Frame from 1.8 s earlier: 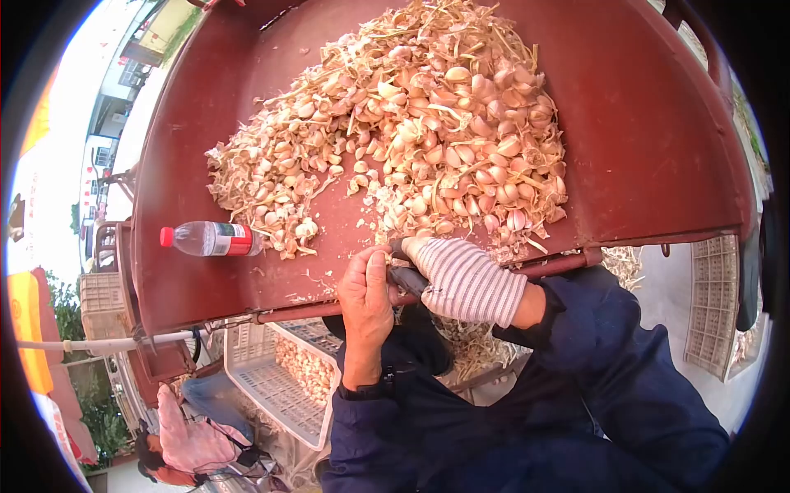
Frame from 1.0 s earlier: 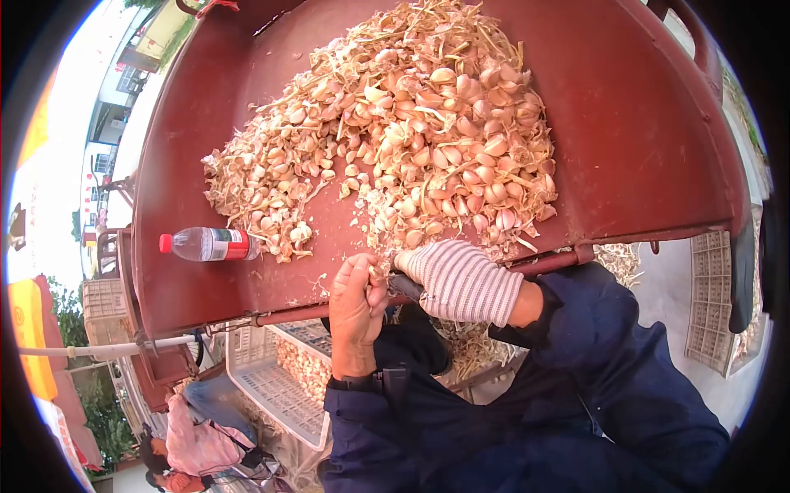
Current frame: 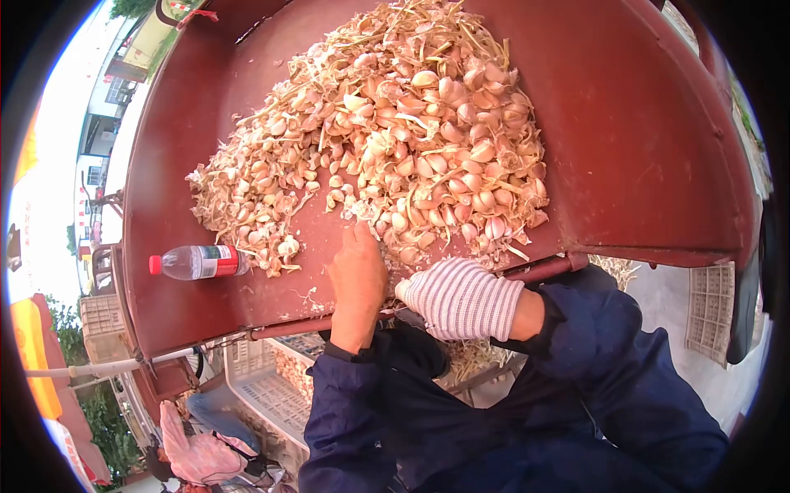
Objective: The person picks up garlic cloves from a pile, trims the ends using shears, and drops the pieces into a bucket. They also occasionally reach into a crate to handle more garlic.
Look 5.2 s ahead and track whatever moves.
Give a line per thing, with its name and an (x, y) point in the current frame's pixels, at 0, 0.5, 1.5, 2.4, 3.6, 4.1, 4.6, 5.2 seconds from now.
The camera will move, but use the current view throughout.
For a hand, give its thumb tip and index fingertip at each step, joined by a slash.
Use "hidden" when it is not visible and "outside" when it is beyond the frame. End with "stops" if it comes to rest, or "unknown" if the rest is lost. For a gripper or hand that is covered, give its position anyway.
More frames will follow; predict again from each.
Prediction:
dark-handled shears: (407, 313) (398, 293) (396, 297) (379, 315) (371, 298) (369, 273) (378, 256) (369, 274)
garlic clove with papery skin: hidden (347, 267) (348, 304) hidden hidden hidden hidden hidden
partial garlic bulb: hidden hidden hidden hidden (313, 272) (349, 280) (365, 266) (350, 246)
left hand: (371, 242)/(363, 234) (340, 272)/(341, 267) (365, 292)/(372, 285) (280, 366)/(284, 360) (313, 278)/(303, 262) (357, 287)/(349, 263) (340, 266)/(337, 265) (351, 280)/(360, 281)
right hand: (426, 310)/(422, 299) (401, 293)/(411, 281) (405, 296)/(406, 286) (399, 319)/(382, 311) (371, 311)/(367, 282) (368, 282)/(369, 267) (381, 265)/(372, 257) (364, 286)/(361, 285)

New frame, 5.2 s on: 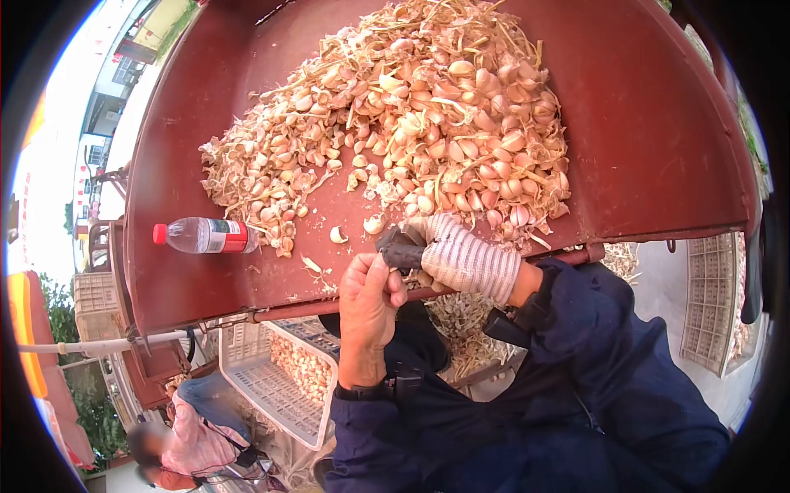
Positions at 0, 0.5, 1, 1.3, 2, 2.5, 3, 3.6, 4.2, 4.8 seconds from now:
dark-handled shears: (400, 249) (402, 249) (402, 252) (394, 278) (397, 270) (397, 264) (404, 261) (403, 266) (398, 275) (392, 282)
pale garlic clove: hidden (381, 274) (381, 279) (381, 282) (381, 289) (385, 272) (388, 273) (396, 287) hidden hidden
left hand: (378, 257)/(387, 258) (364, 256)/(381, 263) (357, 257)/(381, 258) (362, 258)/(385, 252) (365, 268)/(384, 265) (375, 275)/(391, 248) (372, 266)/(387, 267) (405, 283)/(414, 270) (374, 277)/(404, 278) (366, 281)/(388, 289)
right hand: (395, 261)/(390, 261) (407, 256)/(401, 249) (402, 261)/(401, 246) (395, 284)/(393, 259) (401, 285)/(395, 253) (413, 277)/(404, 260) (412, 281)/(405, 256) (413, 283)/(399, 262) (395, 282)/(386, 263) (409, 300)/(383, 272)

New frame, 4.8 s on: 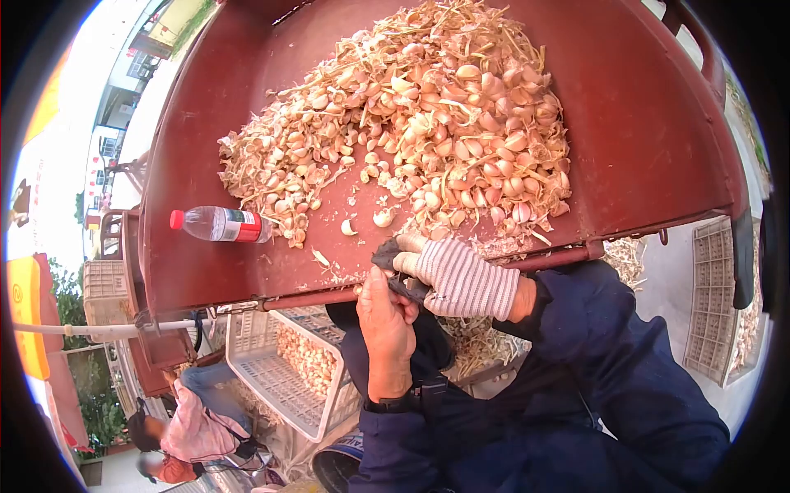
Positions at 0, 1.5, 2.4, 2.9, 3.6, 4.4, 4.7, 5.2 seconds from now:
dark-handled shears: (397, 270) (413, 290) (413, 270) (416, 263) (427, 288) (416, 258) (422, 250) (417, 271)
partial garlic bulb: (384, 218) (384, 218) (384, 218) (384, 218) (385, 217) (397, 272) (405, 261) (376, 267)
curved garlic clove: (348, 228) (348, 228) (342, 235) (391, 254) hidden hidden hidden hidden
left hand: (373, 269)/(393, 277) (383, 270)/(385, 281) (349, 232)/(346, 231) (390, 253)/(398, 241) (378, 223)/(371, 215) (380, 244)/(414, 256) (391, 249)/(411, 264) (351, 260)/(383, 262)
right hand: (413, 288)/(389, 260) (424, 291)/(421, 278) (411, 273)/(422, 261) (419, 271)/(419, 253) (435, 288)/(437, 274) (415, 269)/(410, 245) (419, 254)/(417, 239) (422, 280)/(420, 255)

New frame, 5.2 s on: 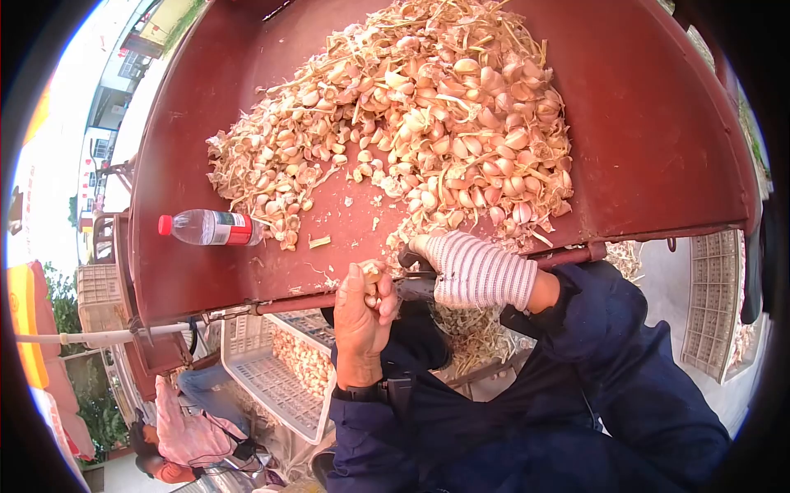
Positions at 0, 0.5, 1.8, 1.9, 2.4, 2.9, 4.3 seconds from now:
dark-handled shears: (415, 276) (414, 270) (454, 247) (453, 248) (458, 255) (452, 210) (431, 297)
garlic clove with dry stem: hidden hidden hidden hidden hidden (388, 242) (413, 302)
left hand: (346, 265)/(379, 266) (273, 348)/(263, 347) (341, 110)/(336, 107) (347, 121)/(339, 116) (336, 175)/(329, 156) (376, 213)/(391, 203) (409, 313)/(416, 313)
right hand: (420, 285)/(417, 259) (411, 278)/(417, 259) (469, 258)/(464, 240) (466, 258)/(466, 241) (465, 266)/(468, 244) (445, 219)/(443, 188) (438, 305)/(436, 286)

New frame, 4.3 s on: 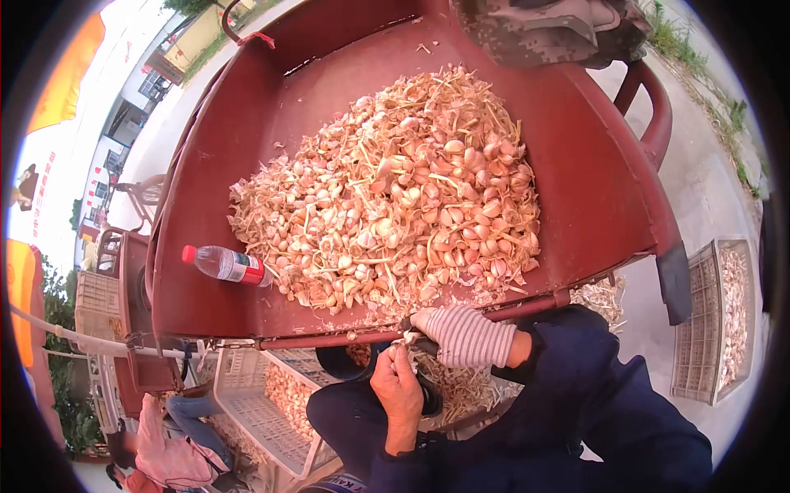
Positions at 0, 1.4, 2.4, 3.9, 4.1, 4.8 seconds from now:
dark-handled shears: (417, 336) (416, 341) (415, 344) (419, 338) (419, 309) (421, 314)
garlic clove with dry stem: (402, 341) (391, 327) (395, 333) hidden hidden hidden
plump garlic clove: hidden hidden hidden (344, 283) (359, 298) (400, 308)
left hand: (398, 349)/(404, 351) (390, 326)/(390, 328) (386, 326)/(394, 332) (354, 280)/(341, 278) (369, 295)/(367, 293) (400, 308)/(405, 304)
right hand: (423, 343)/(422, 328) (416, 347)/(418, 330) (423, 349)/(423, 338) (433, 346)/(423, 331) (421, 317)/(413, 294) (431, 320)/(429, 309)

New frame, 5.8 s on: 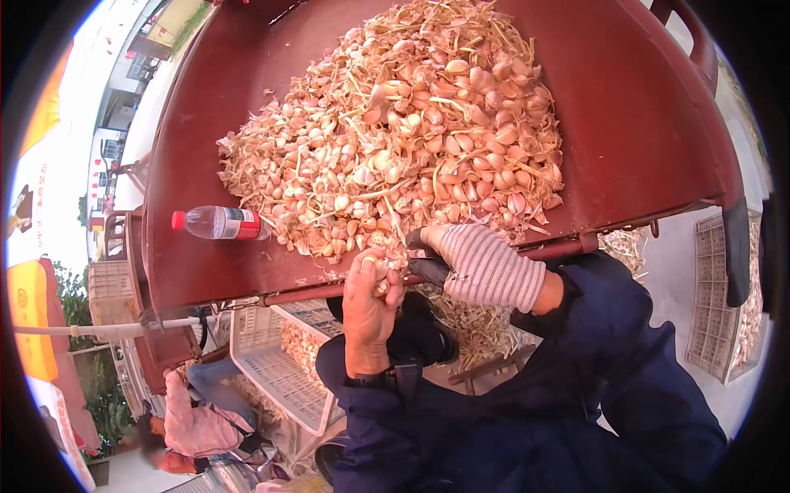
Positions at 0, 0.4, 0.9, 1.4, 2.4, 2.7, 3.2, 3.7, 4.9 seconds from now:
dark-handled shears: (425, 260) (425, 265) (418, 262) (417, 251) (423, 236) (416, 256) (421, 268) (425, 277) (426, 302)
plump garlic clove: (379, 267) (283, 341) hidden hidden hidden hidden hidden hidden hidden
pinkish garlic clove: hidden hidden hidden hidden hidden (355, 247) (401, 253) (401, 259) hidden
left hand: (364, 262)/(378, 251) (269, 333)/(274, 328) (311, 250)/(302, 246) (318, 226)/(325, 226) (345, 237)/(336, 244) (339, 241)/(362, 236) (392, 249)/(403, 251) (392, 256)/(408, 268) (337, 274)/(346, 277)
right hand: (426, 265)/(422, 242) (419, 267)/(420, 244) (414, 268)/(415, 245) (410, 257)/(425, 240) (415, 242)/(423, 222) (417, 261)/(414, 244) (427, 269)/(430, 260) (433, 278)/(435, 269) (441, 313)/(424, 303)

